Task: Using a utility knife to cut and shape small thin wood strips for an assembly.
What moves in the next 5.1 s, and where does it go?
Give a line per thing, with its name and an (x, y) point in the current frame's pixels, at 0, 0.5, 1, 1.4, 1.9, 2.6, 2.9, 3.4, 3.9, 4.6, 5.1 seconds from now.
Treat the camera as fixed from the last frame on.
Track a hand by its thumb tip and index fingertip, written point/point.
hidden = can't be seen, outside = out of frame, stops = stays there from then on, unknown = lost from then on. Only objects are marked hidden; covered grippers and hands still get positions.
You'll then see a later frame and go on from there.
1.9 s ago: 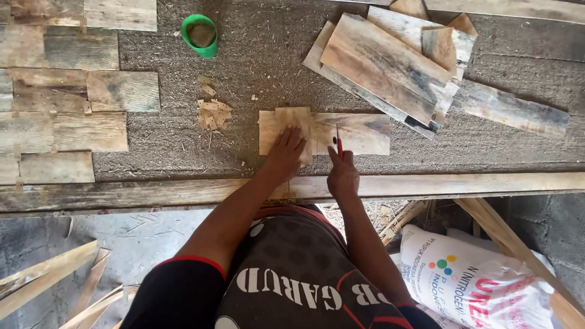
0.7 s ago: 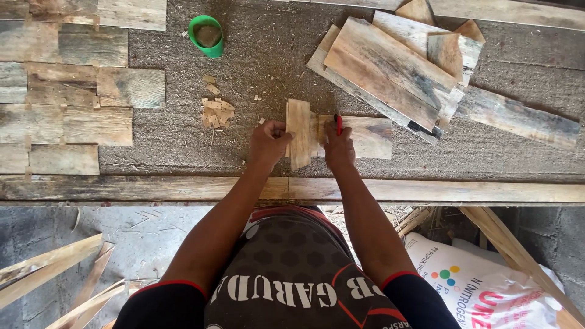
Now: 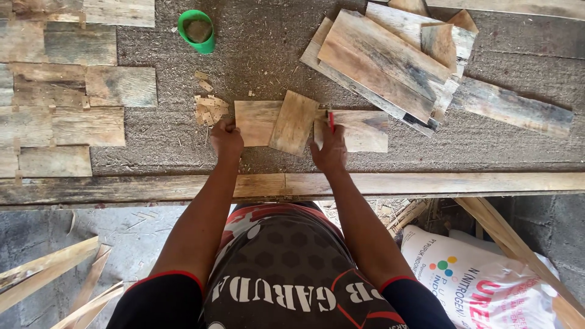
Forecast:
red utility knife: (330, 121) (300, 130) (399, 111) (434, 142) (343, 148) (288, 88) (283, 83) (280, 86) (287, 122) (368, 141) (389, 140)
small tan wooden template block: (293, 122) (300, 119) (353, 113) (387, 122) (339, 130) (339, 133) (339, 133) (339, 133) (339, 133) (345, 132) (361, 136)
pinkish rectangular veneer piece: (261, 123) (266, 119) (259, 90) (256, 87) (254, 85) (252, 89) (250, 89) (247, 87) (253, 85) stops
left hand: (237, 130)/(233, 123) (241, 126)/(237, 117) (230, 98)/(225, 89) (252, 103)/(250, 93) (262, 110)/(251, 88) (263, 113)/(275, 91) (263, 112)/(274, 91) (263, 113)/(272, 89) (267, 112)/(274, 87) (302, 140)/(308, 137) (311, 149)/(313, 139)
right hand: (310, 143)/(325, 121) (293, 152)/(299, 134) (379, 121)/(376, 116) (410, 141)/(408, 136) (329, 159)/(332, 153) (292, 103)/(289, 82) (287, 104)/(286, 78) (286, 106)/(282, 81) (294, 143)/(286, 117) (326, 152)/(361, 141) (367, 150)/(371, 153)

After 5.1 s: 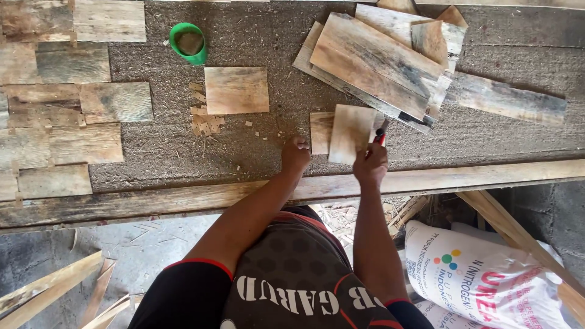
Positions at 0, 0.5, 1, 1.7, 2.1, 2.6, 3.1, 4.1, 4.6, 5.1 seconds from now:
red utility knife: (380, 137) (373, 134) (342, 115) (339, 124) stops
small tan wooden template block: (352, 134) (347, 133) (317, 136) (302, 139) (301, 133) stops
veneer strip with dark streak: (346, 133) (326, 133) (299, 131) (306, 122) (308, 131) stops
left hand: (304, 150)/(305, 141) (300, 145)/(295, 139) (270, 144)/(268, 138) (265, 141)/(263, 134) (267, 143)/(268, 132) (270, 138)/(271, 127) (272, 134)/(273, 129) (271, 136)/(261, 115) (271, 136)/(263, 122) (271, 136)/(263, 124)
right hand: (359, 148)/(364, 151) (357, 145)/(364, 146) (342, 130)/(339, 129) (324, 157)/(334, 132) (321, 159)/(331, 132) (319, 155)/(332, 133) stops

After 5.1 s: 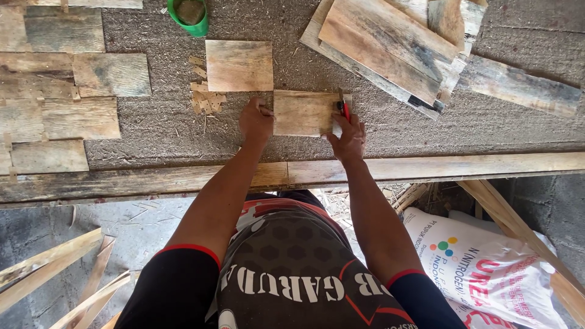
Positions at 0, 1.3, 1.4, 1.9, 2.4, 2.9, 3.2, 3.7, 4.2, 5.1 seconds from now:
red utility knife: (345, 109) (343, 108) (343, 108) (343, 108) (344, 108) (343, 108) (344, 108) (342, 108) (336, 127) (329, 126)
left hand: (272, 118)/(265, 105) (267, 118)/(268, 108) (267, 118)/(268, 107) (268, 114)/(269, 108) (271, 116)/(267, 109) (272, 118)/(267, 110) (271, 114)/(269, 109) (296, 128)/(303, 108) (306, 128)/(311, 106) (306, 127)/(311, 103)
right hand: (324, 139)/(334, 116) (330, 134)/(332, 115) (331, 132)/(332, 114) (328, 134)/(332, 116) (330, 134)/(333, 115) (333, 134)/(333, 116) (332, 134)/(333, 116) (328, 134)/(332, 117) (337, 144)/(339, 118) (327, 148)/(336, 123)

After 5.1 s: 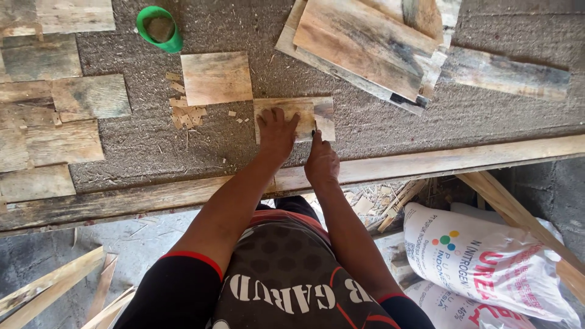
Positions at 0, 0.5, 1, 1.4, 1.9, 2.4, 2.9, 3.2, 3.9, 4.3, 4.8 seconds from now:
left hand: (292, 136)/(295, 112) (279, 148)/(286, 116) (288, 165)/(291, 125) (292, 158)/(302, 127) (293, 155)/(303, 124) (291, 155)/(303, 124) (294, 155)/(302, 126) (290, 145)/(300, 127) (293, 145)/(304, 127) (301, 147)/(302, 125) (300, 148)/(302, 126)

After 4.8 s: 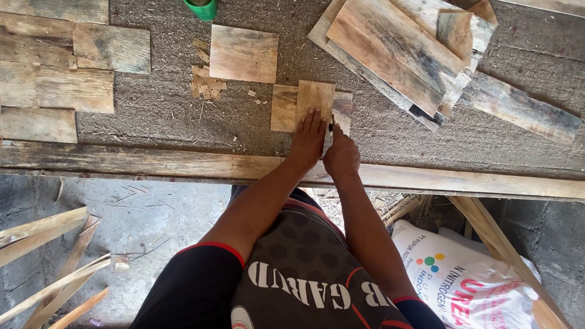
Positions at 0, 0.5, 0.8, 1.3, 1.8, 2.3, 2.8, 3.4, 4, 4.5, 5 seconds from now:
red utility knife: (333, 127) (332, 126) (332, 127) (333, 126) (333, 127) (332, 135) (331, 145) (340, 107) (337, 107) (336, 132) (334, 147)
right hand: (335, 148)/(337, 126) (334, 148)/(337, 124) (335, 148)/(338, 124) (334, 150)/(338, 124) (337, 148)/(337, 125) (335, 156)/(335, 134) (334, 169)/(334, 146) (342, 127)/(340, 109) (341, 125)/(340, 108) (342, 147)/(337, 129) (339, 163)/(335, 145)

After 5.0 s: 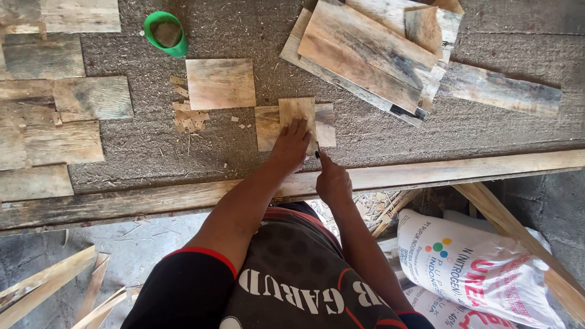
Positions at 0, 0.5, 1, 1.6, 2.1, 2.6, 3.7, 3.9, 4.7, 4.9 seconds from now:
red utility knife: (318, 154) (324, 156) (317, 117) (317, 119) (318, 145) (321, 160) (317, 120) (317, 134) (362, 128) (368, 131)
small tan wooden template block: (297, 127) (297, 126) (298, 127) (297, 126) (297, 124) (298, 125) (297, 127) (297, 127) (295, 122) (282, 123)
right hand: (325, 170)/(319, 152) (328, 169)/(326, 156) (321, 127)/(319, 113) (325, 134)/(319, 120) (325, 160)/(318, 145) (328, 174)/(323, 158) (323, 134)/(316, 118) (326, 151)/(316, 133) (360, 154)/(364, 126) (357, 144)/(367, 122)

